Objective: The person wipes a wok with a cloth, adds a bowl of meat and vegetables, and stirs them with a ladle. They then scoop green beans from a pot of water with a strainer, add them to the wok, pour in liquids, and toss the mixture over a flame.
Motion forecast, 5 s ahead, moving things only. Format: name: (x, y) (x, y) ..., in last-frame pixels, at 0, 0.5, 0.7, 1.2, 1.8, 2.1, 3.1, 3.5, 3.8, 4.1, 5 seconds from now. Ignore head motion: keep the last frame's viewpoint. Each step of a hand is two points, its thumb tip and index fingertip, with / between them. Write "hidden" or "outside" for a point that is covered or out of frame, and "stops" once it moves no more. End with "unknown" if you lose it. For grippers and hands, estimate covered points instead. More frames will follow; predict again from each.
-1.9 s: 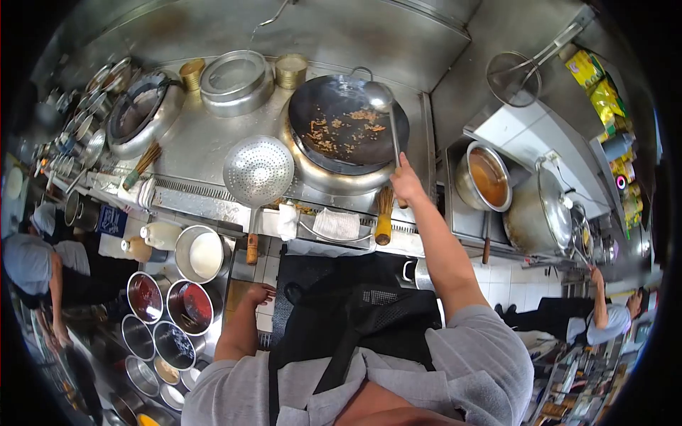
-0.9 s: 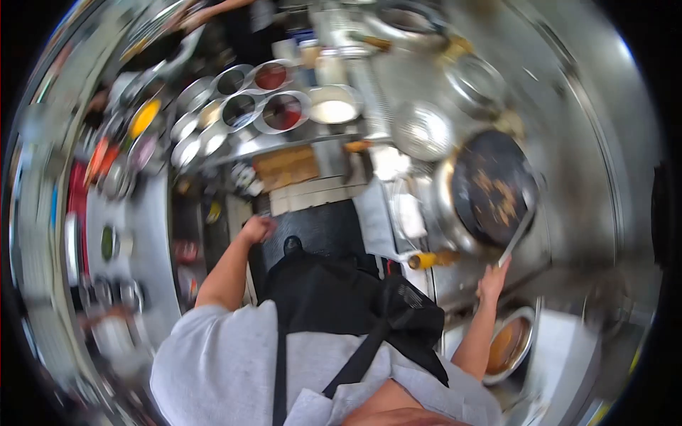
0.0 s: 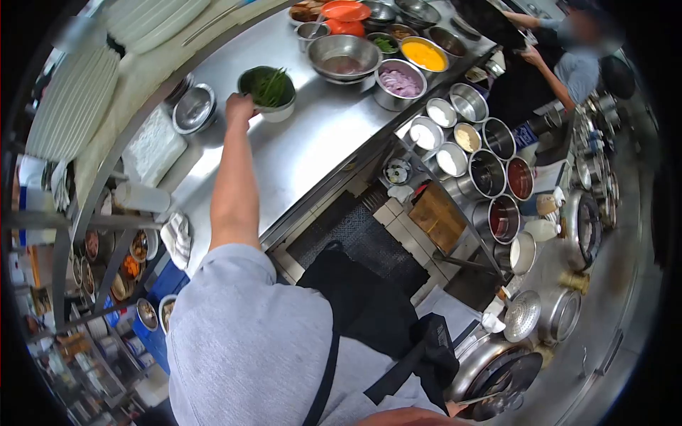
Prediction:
long steel ladle: (488, 397) (492, 403) (489, 406) (489, 404) (503, 397) (495, 400) (497, 419) (503, 396) (506, 401) (508, 394) (503, 395)
perforated steel strainer with wooden handle: (522, 315) (522, 315) (522, 315) (522, 315) (522, 315) (522, 315) (521, 317) (527, 324) (556, 320) (576, 320) (569, 312)
small steel bowl: (266, 88) (512, 253) (530, 307) (534, 325) (568, 306) (550, 221) (447, 196) (447, 196) hidden hidden hidden
bunch of green beans: (270, 87) (507, 249) (524, 299) (516, 324) (518, 316) (518, 316) (518, 319) (525, 326) (554, 321) (575, 320) (571, 310)
browned meat and vegetable bits: (504, 387) (511, 381) (514, 384) (517, 382) (512, 376) (503, 377) (507, 384) (508, 389) (505, 376) stops
left hand: (252, 92)/(252, 95) (500, 233)/(496, 234) (527, 289)/(523, 288) (526, 313)/(528, 314) (553, 291)/(552, 289) (517, 210)/(517, 207) (500, 300)/(502, 293) (513, 325)/(510, 323) (543, 321)/(542, 319) (566, 323)/(566, 321) (565, 313)/(565, 312)
right hand: (452, 397)/(472, 398) (447, 404)/(462, 410) (449, 409)/(462, 414) (446, 411)/(458, 416) (461, 405)/(474, 409) (454, 406)/(469, 408) (467, 416)/(474, 423) (457, 418)/(470, 416) (467, 406)/(480, 411) (473, 398)/(483, 404) (474, 396)/(480, 404)

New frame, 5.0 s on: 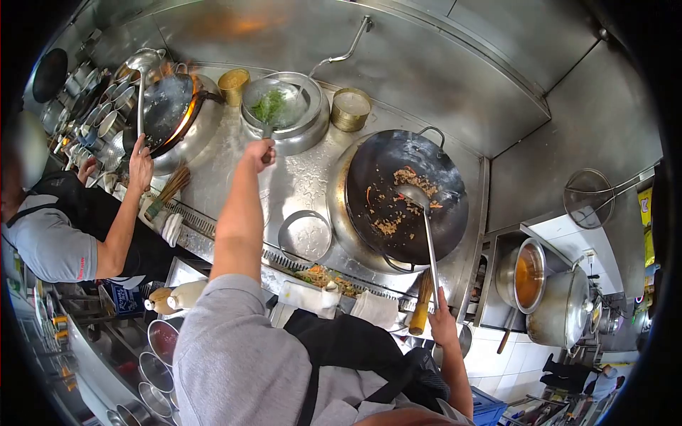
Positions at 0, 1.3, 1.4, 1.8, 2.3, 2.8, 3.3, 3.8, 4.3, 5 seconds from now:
long steel ladle: (428, 229) (424, 221) (424, 220) (428, 224) (438, 233) (446, 247) (460, 227) (431, 273) (453, 249) (458, 241)
perforated steel strainer with wooden handle: (274, 106) (296, 96) (286, 102) (271, 105) (290, 190) (283, 199) (305, 243) (296, 226) (331, 184) (293, 193)
bunch of green beans: (270, 106) (300, 97) (293, 100) (285, 104) (307, 198) (303, 206) (316, 246) (312, 230) (346, 195) (401, 219)
browned meat and vegetable bits: (403, 198) (403, 198) (403, 198) (403, 198) (403, 198) (403, 198) (413, 194) (418, 207) (395, 219) (396, 233)
left hand: (272, 141)/(271, 142) (308, 123)/(313, 125) (302, 129)/(304, 131) (287, 147)/(285, 149) (308, 262)/(305, 264) (316, 325)/(311, 323) (311, 320)/(309, 317) (306, 331)/(305, 327) (352, 313)/(346, 304) (323, 310)/(317, 302)
right hand: (432, 315)/(444, 287) (430, 310)/(442, 279) (431, 309)/(443, 279) (434, 312)/(445, 282) (447, 307)/(454, 280) (454, 320)/(463, 293) (455, 287)/(466, 262) (457, 337)/(461, 310) (462, 303)/(469, 276) (465, 304)/(474, 279)

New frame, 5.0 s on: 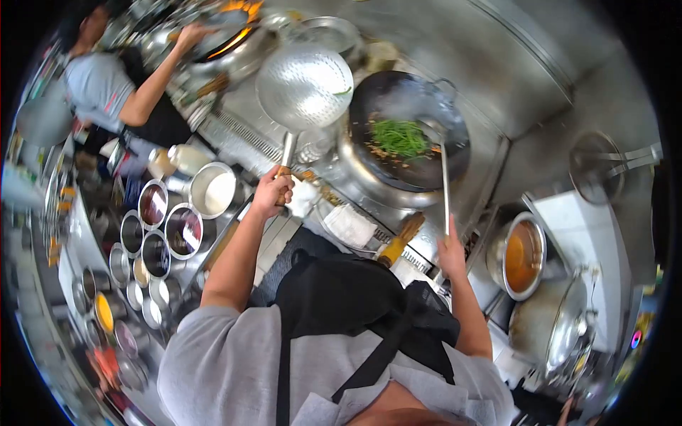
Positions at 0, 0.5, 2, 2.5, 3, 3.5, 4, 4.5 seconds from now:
long steel ladle: (443, 163) (435, 162) (438, 169) (470, 175) (439, 192) (439, 187) (432, 154) (418, 183)
perforated steel strainer with wooden handle: (304, 89) (325, 79) (308, 142) stops
bunch of green beans: (399, 137) (399, 137) (399, 137) (399, 137) (399, 137) (399, 137) (399, 137) (386, 126)
browned meat and vegetable bits: (388, 152) (388, 152) (388, 152) (388, 152) (388, 152) (388, 152) (388, 152) (408, 128)
translucent plastic bottle with white cap: (189, 159) (189, 159) (188, 154) (187, 72) (371, 105) (353, 102) (196, 129) (183, 171)
left hand: (290, 176)/(289, 169) (295, 184)/(285, 160) (201, 153)/(173, 158) (207, 74)/(183, 63) (371, 107)/(394, 93) (347, 113)/(370, 85) (207, 141)/(185, 122) (250, 150)/(239, 136)
right hand: (442, 240)/(456, 212) (429, 235)/(444, 210) (428, 254)/(444, 229) (428, 256)/(454, 232) (429, 263)/(441, 237) (432, 253)/(442, 228) (422, 222)/(438, 198) (422, 284)/(435, 247)

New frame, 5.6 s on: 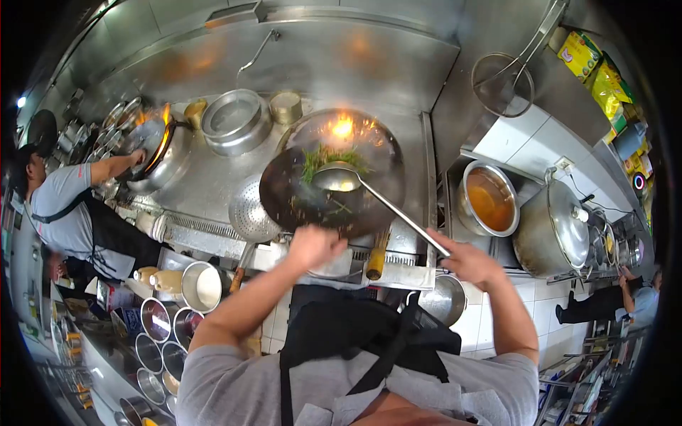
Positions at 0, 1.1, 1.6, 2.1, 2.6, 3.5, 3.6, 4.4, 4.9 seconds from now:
long steel ladle: (378, 197) (363, 165) (328, 173) (363, 223) (364, 203) (358, 168) (362, 176) (362, 176) (365, 199)
bunch of green beans: (330, 165) (319, 153) (324, 170) (326, 193) (331, 156) (325, 132) (318, 148) (335, 174) (335, 162)
black wok: (330, 190) (332, 155) (331, 155) (324, 184) (327, 179) (326, 169) (327, 156) (323, 150) (326, 150)
browned meat and vegetable bits: hidden (319, 165) (345, 156) (331, 195) (336, 158) (344, 121) (335, 137) (342, 180) (344, 165)
small folded white cloth: (277, 253) (277, 253) (277, 253) (277, 253) (277, 253) (277, 253) (275, 251) (259, 222) (322, 203)
left hand: (345, 241)/(331, 243) (333, 203)/(324, 205) (331, 200)/(333, 191) (342, 230)/(328, 231) (334, 236)/(322, 235) (331, 233)/(323, 230) (330, 213)/(327, 206) (266, 217)/(266, 213) (328, 190)/(331, 194)
right hand: (445, 258)/(430, 223) (408, 228)/(404, 194) (383, 230)/(369, 201) (449, 280)/(427, 243) (426, 270)/(413, 233) (408, 237)/(395, 203) (410, 245)/(401, 212) (427, 223)/(405, 200) (423, 260)/(411, 226)

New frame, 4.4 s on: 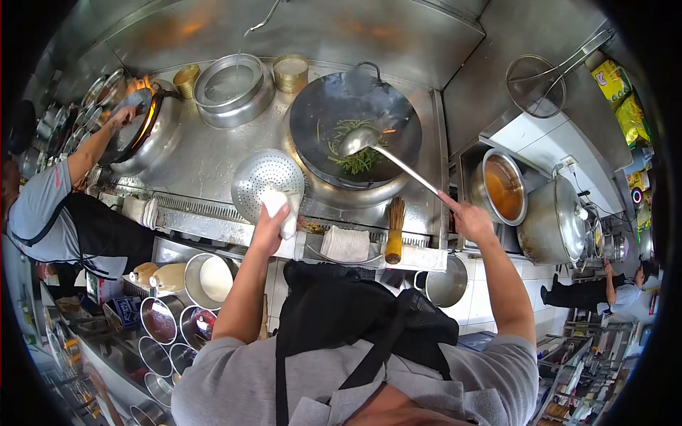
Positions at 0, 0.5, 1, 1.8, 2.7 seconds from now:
long steel ladle: (394, 160) (401, 187) (392, 156) (401, 151) (382, 193)
bunch of green beans: (354, 151) (354, 139) (367, 134) (344, 150) (354, 138)
black wok: (355, 129) (356, 129) (365, 150) (345, 161) (349, 148)
browned meat and vegetable bits: (360, 158) (363, 142) (384, 152) (356, 159) (360, 145)
small folded white cloth: (280, 210) (345, 185) (346, 217) (324, 202) (333, 195)
left hand: (289, 204)/(285, 198) (352, 171)/(354, 175) (351, 203)/(352, 200) (330, 188)/(333, 189) (342, 187)/(342, 190)
right hand: (459, 214)/(439, 190) (457, 252)/(448, 218) (449, 229)/(431, 195) (442, 242)/(441, 200) (417, 229)/(407, 211)

